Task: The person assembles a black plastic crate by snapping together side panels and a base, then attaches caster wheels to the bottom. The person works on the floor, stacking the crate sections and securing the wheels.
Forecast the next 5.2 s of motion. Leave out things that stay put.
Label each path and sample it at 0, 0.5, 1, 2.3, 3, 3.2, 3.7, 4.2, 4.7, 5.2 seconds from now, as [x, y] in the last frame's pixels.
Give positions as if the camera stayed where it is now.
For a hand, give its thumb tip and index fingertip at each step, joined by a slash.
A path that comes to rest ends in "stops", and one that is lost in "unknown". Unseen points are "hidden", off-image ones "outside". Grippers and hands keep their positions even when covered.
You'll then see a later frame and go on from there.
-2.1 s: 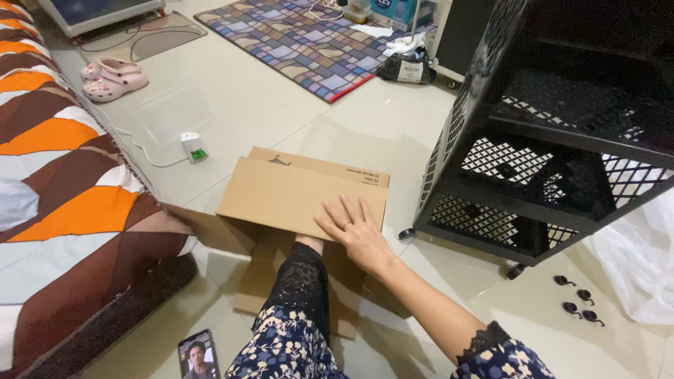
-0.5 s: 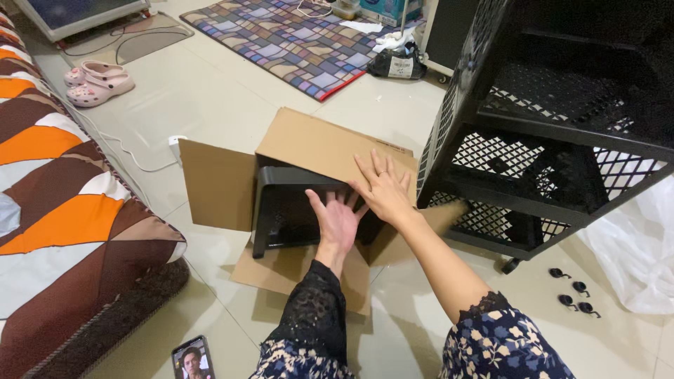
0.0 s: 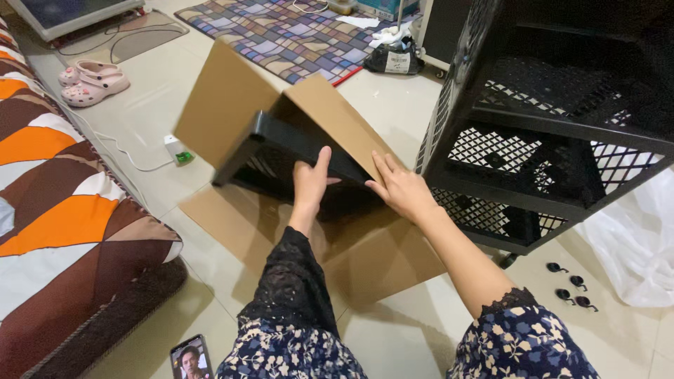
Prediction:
brown cardboard box: [311, 200] [324, 222] [279, 208] stops
black plastic lattice tray: [295, 168] [292, 134] [315, 121] [497, 237] [470, 218] [458, 232] [458, 250] [457, 248] stops
small black round hook cap: [563, 295] [563, 295] [563, 295] [563, 295] [563, 295] [563, 295] [545, 261] [538, 278] [520, 289] [514, 297]
left hand: [324, 149]/[325, 153] [309, 133]/[308, 128] [332, 77]/[329, 77] [462, 305]/[497, 290] [445, 254]/[460, 248] [436, 270]/[447, 265] [438, 285]/[445, 282] [438, 286]/[448, 276] [440, 286]/[449, 276] [506, 301]/[506, 298]
right hand: [372, 184]/[380, 152] [385, 223]/[386, 214] [360, 201]/[371, 183] [588, 236]/[572, 247] [569, 241]/[561, 246] [573, 268]/[569, 269] [536, 277]/[536, 268] [532, 297]/[532, 288] [512, 307]/[510, 297] [516, 317]/[511, 316]

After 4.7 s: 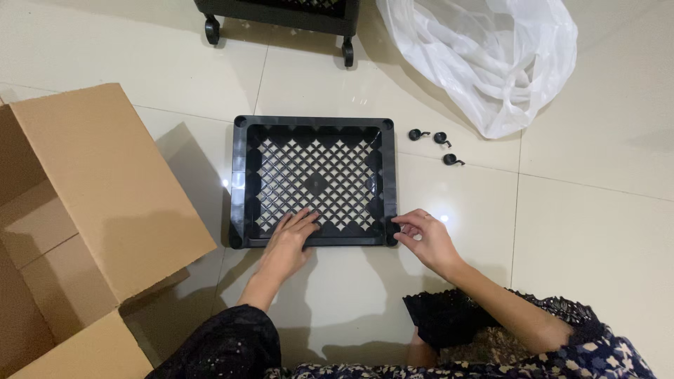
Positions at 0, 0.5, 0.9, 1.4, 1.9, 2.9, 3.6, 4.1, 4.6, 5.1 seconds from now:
black plastic lattice tray: [315, 183] [316, 181] [320, 181] [319, 182] [322, 179] [320, 168] [310, 175] [310, 173] stops
small black round hook cap: [397, 228] [395, 236] [398, 237] [394, 239] [392, 238] [394, 221] [390, 214] [389, 212] [385, 210] [390, 207]
left hand: [309, 248]/[317, 228] [389, 235]/[388, 229] [390, 235]/[389, 232] [391, 237]/[385, 235] [391, 245]/[382, 232] [390, 227]/[379, 217] [386, 220]/[379, 215] [385, 217]/[377, 211] [386, 217]/[371, 207] [386, 216]/[373, 205]
right hand: [398, 237]/[394, 222] [408, 235]/[403, 234] [407, 233]/[405, 236] [402, 237]/[401, 234] [401, 247]/[398, 237] [398, 229]/[397, 201] [394, 223]/[390, 202] [390, 220]/[388, 200] [391, 213]/[378, 213] [390, 209]/[379, 211]

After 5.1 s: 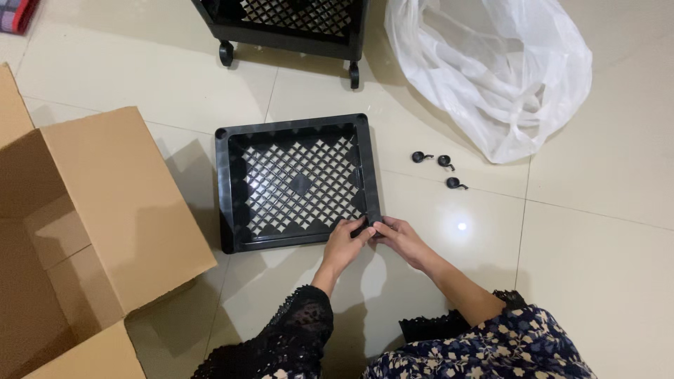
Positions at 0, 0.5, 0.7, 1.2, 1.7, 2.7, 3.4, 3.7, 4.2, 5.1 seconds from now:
black plastic lattice tray: [300, 183] [298, 182] [301, 182] [296, 188] [285, 211] [283, 217] [282, 217] [283, 218] [288, 216] [290, 213]
left hand: [370, 230]/[360, 218] [356, 240]/[351, 222] [348, 242]/[342, 234] [352, 241]/[343, 230] [357, 242]/[348, 231] [357, 242]/[347, 229] [357, 241]/[348, 229] [358, 241]/[349, 228] [356, 248]/[351, 230] [353, 249]/[351, 230]
right hand: [374, 223]/[365, 225] [387, 216]/[383, 214] [375, 244]/[383, 227] [373, 238]/[382, 232] [370, 236]/[379, 221] [369, 234]/[382, 219] [367, 233]/[380, 221] [368, 232]/[382, 219] [372, 230]/[383, 214] [385, 214]/[383, 230]

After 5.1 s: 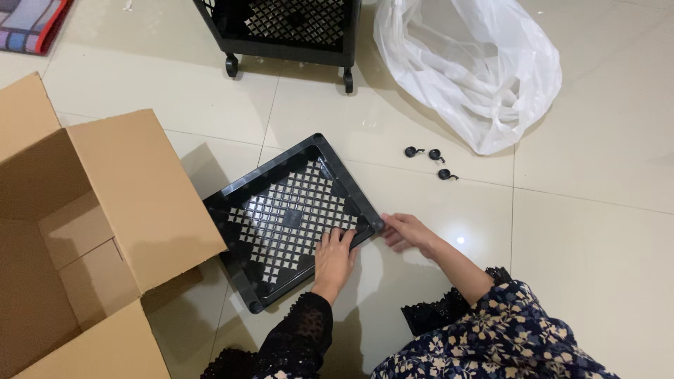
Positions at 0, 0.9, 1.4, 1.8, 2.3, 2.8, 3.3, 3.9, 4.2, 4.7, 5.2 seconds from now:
right hand: [384, 214]/[384, 230] [381, 214]/[378, 228] [382, 211]/[377, 229] [370, 222]/[381, 225] [368, 223]/[382, 216] [368, 228]/[382, 211] [371, 228]/[380, 214] [366, 222]/[374, 215] [369, 232]/[384, 218] [369, 231]/[386, 223] [372, 236]/[384, 219]

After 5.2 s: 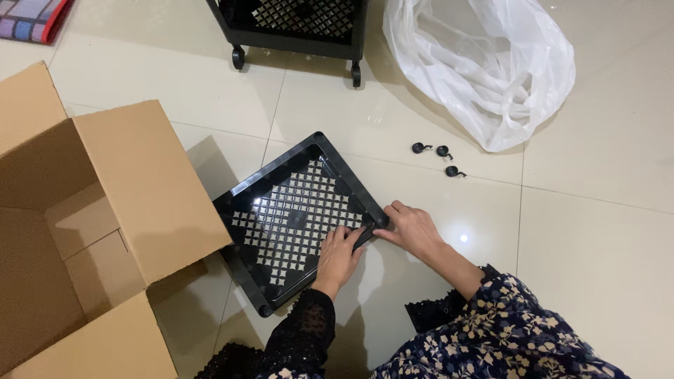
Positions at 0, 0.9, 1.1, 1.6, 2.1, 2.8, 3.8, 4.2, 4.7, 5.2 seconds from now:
black plastic lattice tray: [296, 219] [295, 217] [295, 219] [295, 225] stops
small black round hook cap: [383, 220] [384, 220] [382, 221] [383, 227] [382, 227] [383, 227] [381, 235] stops
left hand: [363, 250]/[363, 226] [370, 242]/[364, 210] [376, 236]/[374, 210] [375, 233]/[373, 201] [375, 236]/[372, 203] [375, 235]/[373, 205] [373, 237]/[374, 210] stops
right hand: [378, 232]/[391, 215] [379, 233]/[389, 215] [379, 234]/[388, 216] [378, 238]/[385, 220] [381, 239]/[385, 221] [381, 240]/[383, 223] [378, 248]/[389, 234] stops

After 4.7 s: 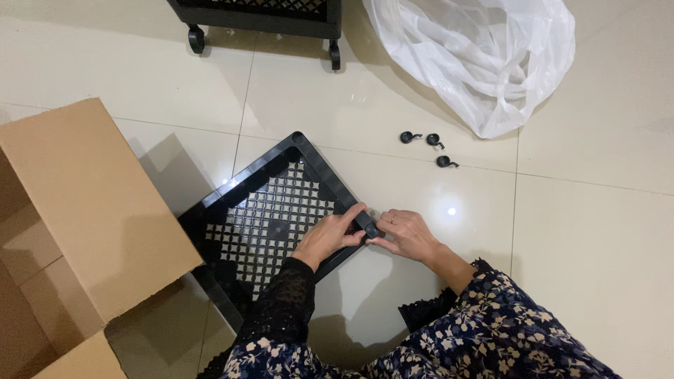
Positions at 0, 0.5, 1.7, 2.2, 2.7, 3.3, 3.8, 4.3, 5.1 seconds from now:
black plastic lattice tray: [278, 230] [278, 225] [312, 283] [313, 289] [314, 284] [316, 283] stops
small black round hook cap: [374, 233] [373, 231] [372, 210] [367, 208] stops
left hand: [364, 238]/[363, 206] [362, 236]/[363, 205] [368, 219]/[367, 203] stops
right hand: [371, 243]/[382, 231] [371, 240]/[385, 231] [378, 222]/[372, 201] [375, 218]/[370, 199] [375, 218]/[374, 202] [376, 217]/[372, 198] [379, 181]/[370, 193] [379, 169]/[371, 197] [379, 167]/[373, 196]

